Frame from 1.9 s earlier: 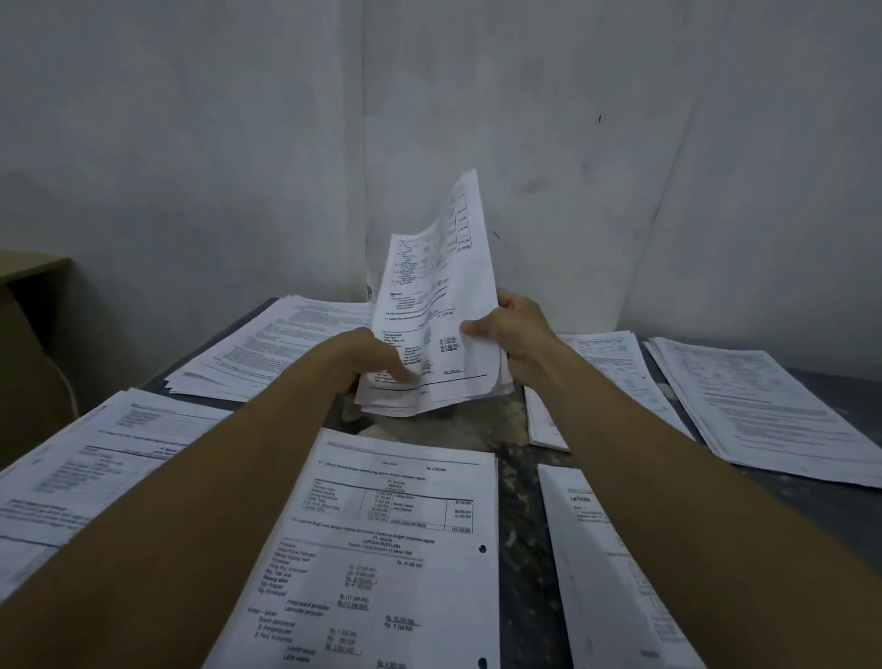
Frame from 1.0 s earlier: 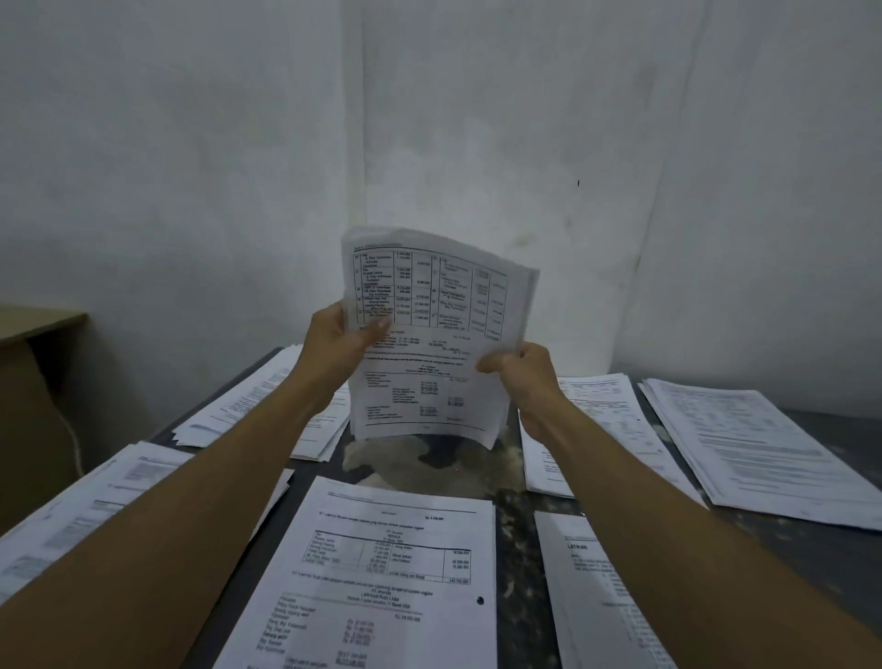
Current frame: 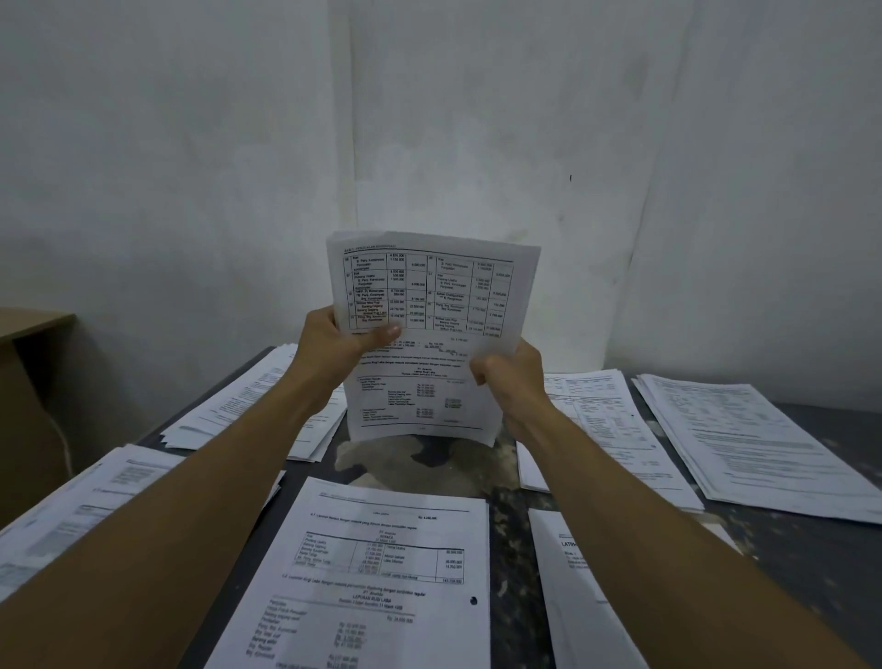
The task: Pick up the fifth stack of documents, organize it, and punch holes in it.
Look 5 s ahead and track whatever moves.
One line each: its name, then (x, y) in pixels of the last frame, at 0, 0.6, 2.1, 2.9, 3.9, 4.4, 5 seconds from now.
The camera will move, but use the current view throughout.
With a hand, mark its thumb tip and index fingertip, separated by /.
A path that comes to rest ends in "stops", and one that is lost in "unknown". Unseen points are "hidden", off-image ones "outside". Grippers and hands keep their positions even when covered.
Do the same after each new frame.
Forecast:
stack of documents with printed tables: (429, 339) (416, 337) (426, 320) (422, 338) (443, 300) (564, 279) (801, 357)
left hand: (398, 329)/(387, 311) (389, 320)/(374, 306) (397, 296)/(383, 278) (397, 300)/(385, 283) (414, 240)/(400, 230) (525, 217)/(503, 206) (742, 313)/(736, 302)
right hand: (476, 381)/(474, 344) (479, 441)/(474, 410) (490, 301)/(487, 293) (485, 328)/(486, 302) (516, 288)/(531, 276) (662, 272)/(648, 277) outside

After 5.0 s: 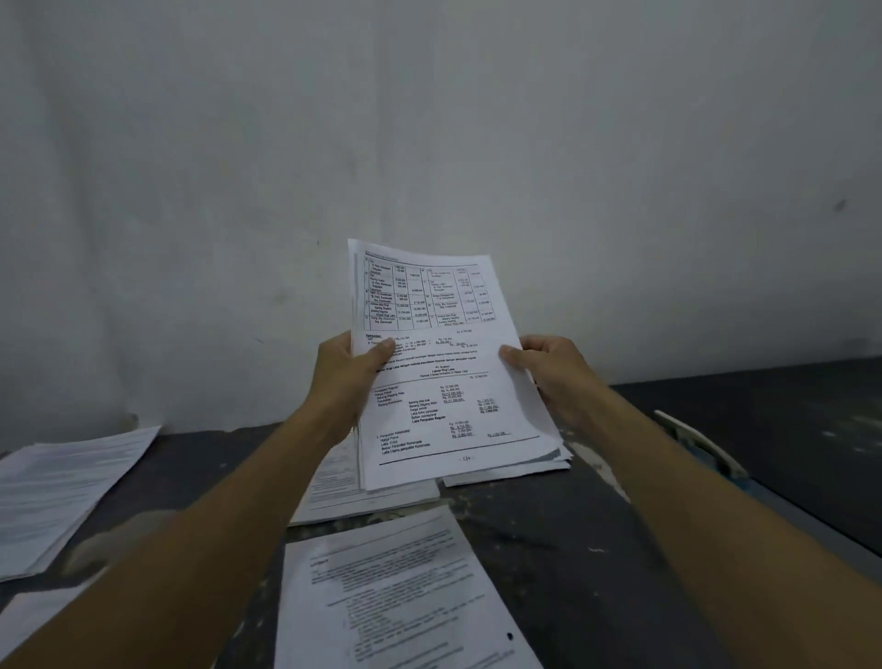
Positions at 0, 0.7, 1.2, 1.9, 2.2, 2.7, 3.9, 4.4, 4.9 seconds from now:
stack of documents with printed tables: (441, 366) (576, 457) (625, 490) (652, 493) (654, 497) (653, 494) (632, 496) (656, 496) (651, 496)
blue hole punch: (710, 455) (710, 455) (726, 468) (729, 464) (726, 468) (721, 467) (721, 473) (723, 475) (715, 467)
left hand: (394, 342)/(393, 334) (533, 430)/(531, 421) (578, 469)/(568, 460) (602, 474)/(600, 465) (604, 482)/(603, 467) stops
right hand: (502, 349)/(497, 354) (659, 385)/(648, 394) (672, 414)/(666, 428) (674, 421)/(659, 426) (672, 427)/(657, 427) (670, 429)/(657, 425) (647, 463)/(644, 438) (640, 421)/(648, 431) (646, 409)/(646, 416)

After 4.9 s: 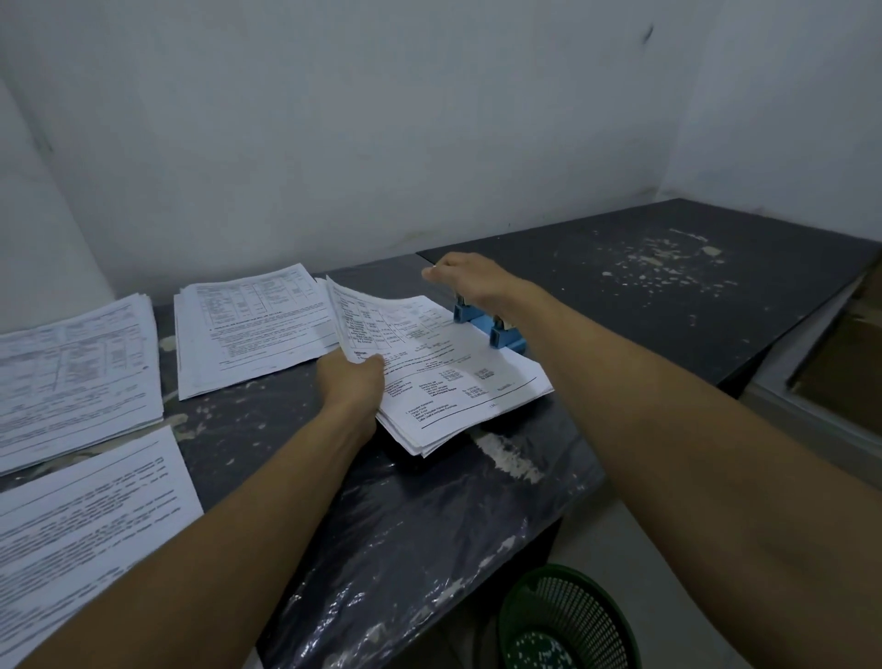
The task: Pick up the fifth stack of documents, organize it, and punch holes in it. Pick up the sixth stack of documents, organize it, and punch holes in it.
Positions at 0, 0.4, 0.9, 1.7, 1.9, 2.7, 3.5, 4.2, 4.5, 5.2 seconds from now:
stack of documents with printed tables: (430, 363) (394, 365) (246, 321) outside outside outside outside stops
blue hole punch: (489, 321) (482, 329) (458, 338) stops
left hand: (379, 358)/(376, 342) (334, 352)/(328, 339) (181, 293)/(178, 279) outside outside outside outside outside outside outside
right hand: (422, 268)/(429, 277) (421, 268)/(427, 269) (338, 259)/(361, 229) outside outside outside outside outside outside outside

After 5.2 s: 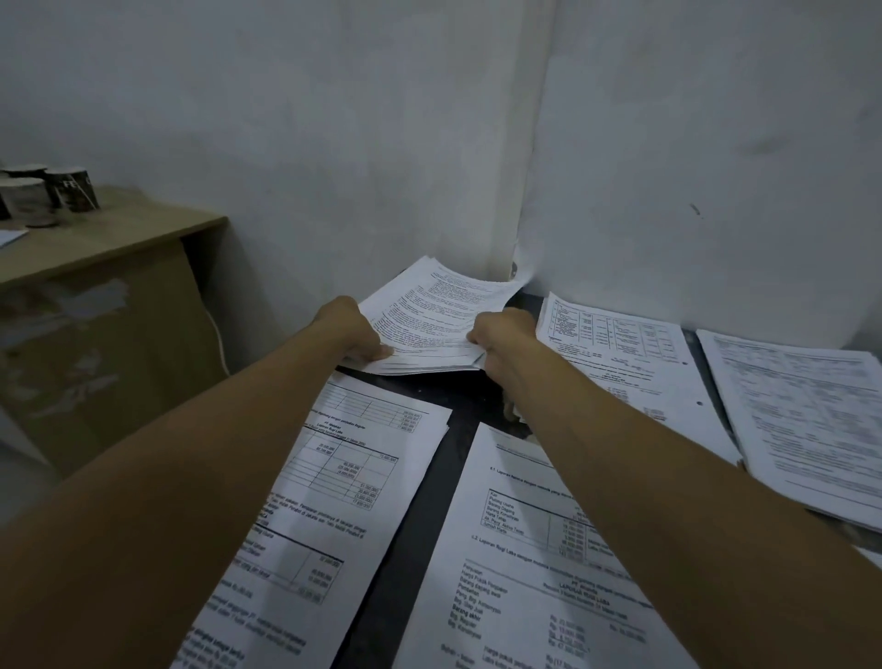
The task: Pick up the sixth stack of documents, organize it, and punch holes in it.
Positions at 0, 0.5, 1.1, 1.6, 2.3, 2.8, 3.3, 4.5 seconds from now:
stack of documents with printed text: (431, 317) (438, 244) (519, 204) (875, 211) outside outside outside outside
left hand: (396, 348)/(353, 326) (387, 291)/(347, 282) (454, 206)/(448, 187) (747, 228)/(731, 200) outside outside outside outside
right hand: (471, 335)/(473, 321) (485, 299)/(486, 267) (594, 286)/(587, 244) outside outside outside outside outside

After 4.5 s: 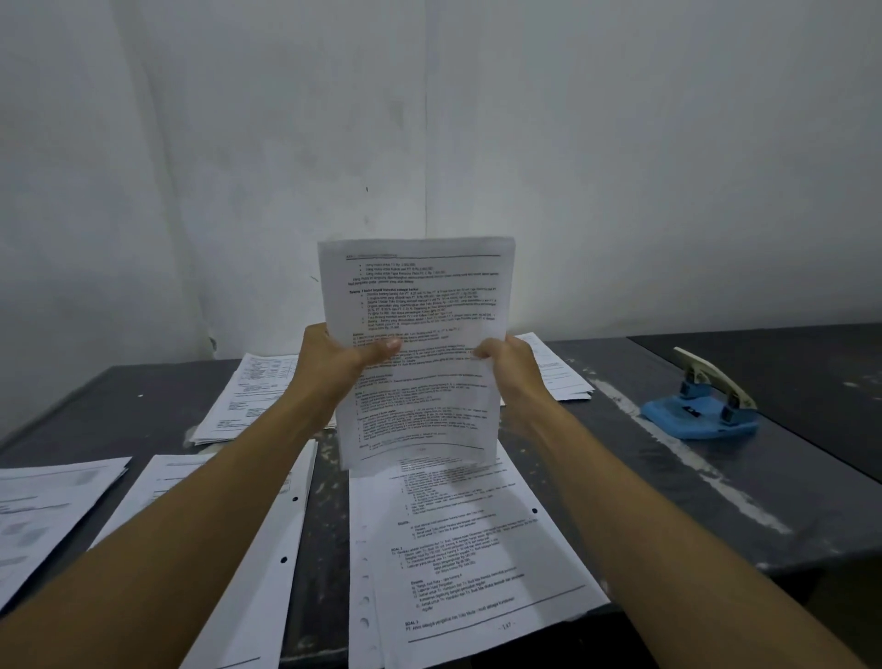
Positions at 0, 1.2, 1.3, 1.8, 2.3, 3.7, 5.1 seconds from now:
stack of documents with printed text: (418, 353) (604, 386) (613, 394) (653, 418) (674, 420) (678, 427) (672, 431)
blue hole punch: (701, 406) (701, 406) (710, 405) (718, 402) (721, 400) (722, 399) hidden
left hand: (401, 341)/(387, 320) (575, 372)/(571, 366) (586, 383)/(582, 375) (619, 406)/(608, 396) (635, 404)/(622, 394) (639, 415)/(640, 402) (639, 416)/(640, 403)
right hand: (477, 354)/(467, 340) (693, 324)/(684, 330) (691, 337)/(681, 347) (679, 346)/(674, 348) (692, 354)/(683, 362) (691, 355)/(691, 363) (676, 361)/(666, 380)

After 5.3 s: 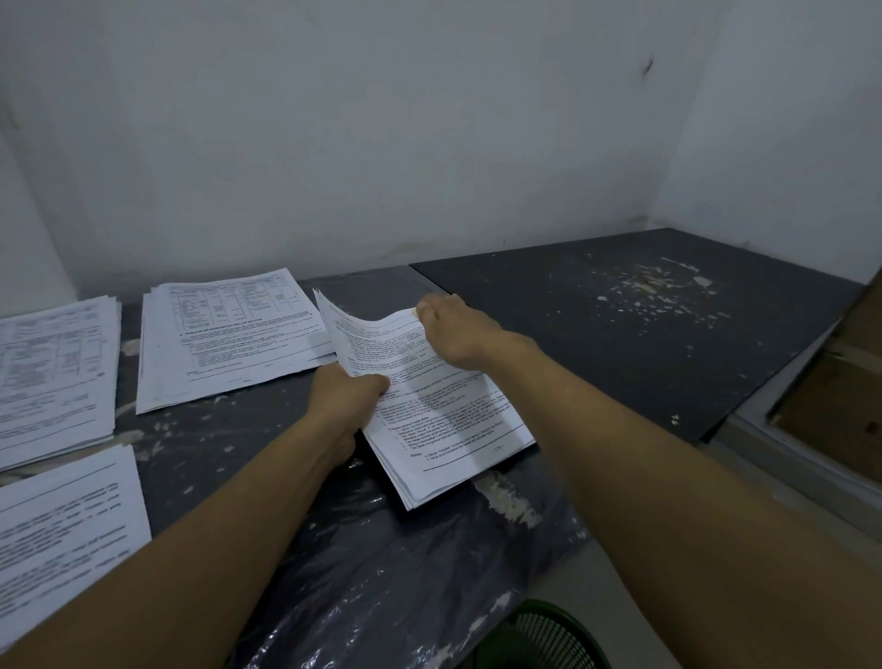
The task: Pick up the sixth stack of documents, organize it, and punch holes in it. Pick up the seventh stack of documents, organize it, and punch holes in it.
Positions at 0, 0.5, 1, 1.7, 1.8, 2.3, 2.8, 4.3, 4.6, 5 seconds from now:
stack of documents with printed text: (426, 396) (416, 402) (429, 393) (372, 374) (348, 359) (14, 301) outside outside hidden hidden
blue hole punch: hidden (491, 343) (483, 343) (463, 356) (463, 356) (463, 356) (463, 356) hidden hidden hidden
left hand: (388, 383)/(387, 368) (389, 382)/(389, 364) (390, 379)/(388, 366) (324, 357)/(318, 338) (303, 345)/(295, 324) outside unknown
right hand: (425, 306)/(421, 326) (416, 342)/(425, 315) (416, 285)/(428, 287) (423, 277)/(432, 291) (398, 264)/(416, 261) (177, 266)/(210, 247) outside outside outside unknown

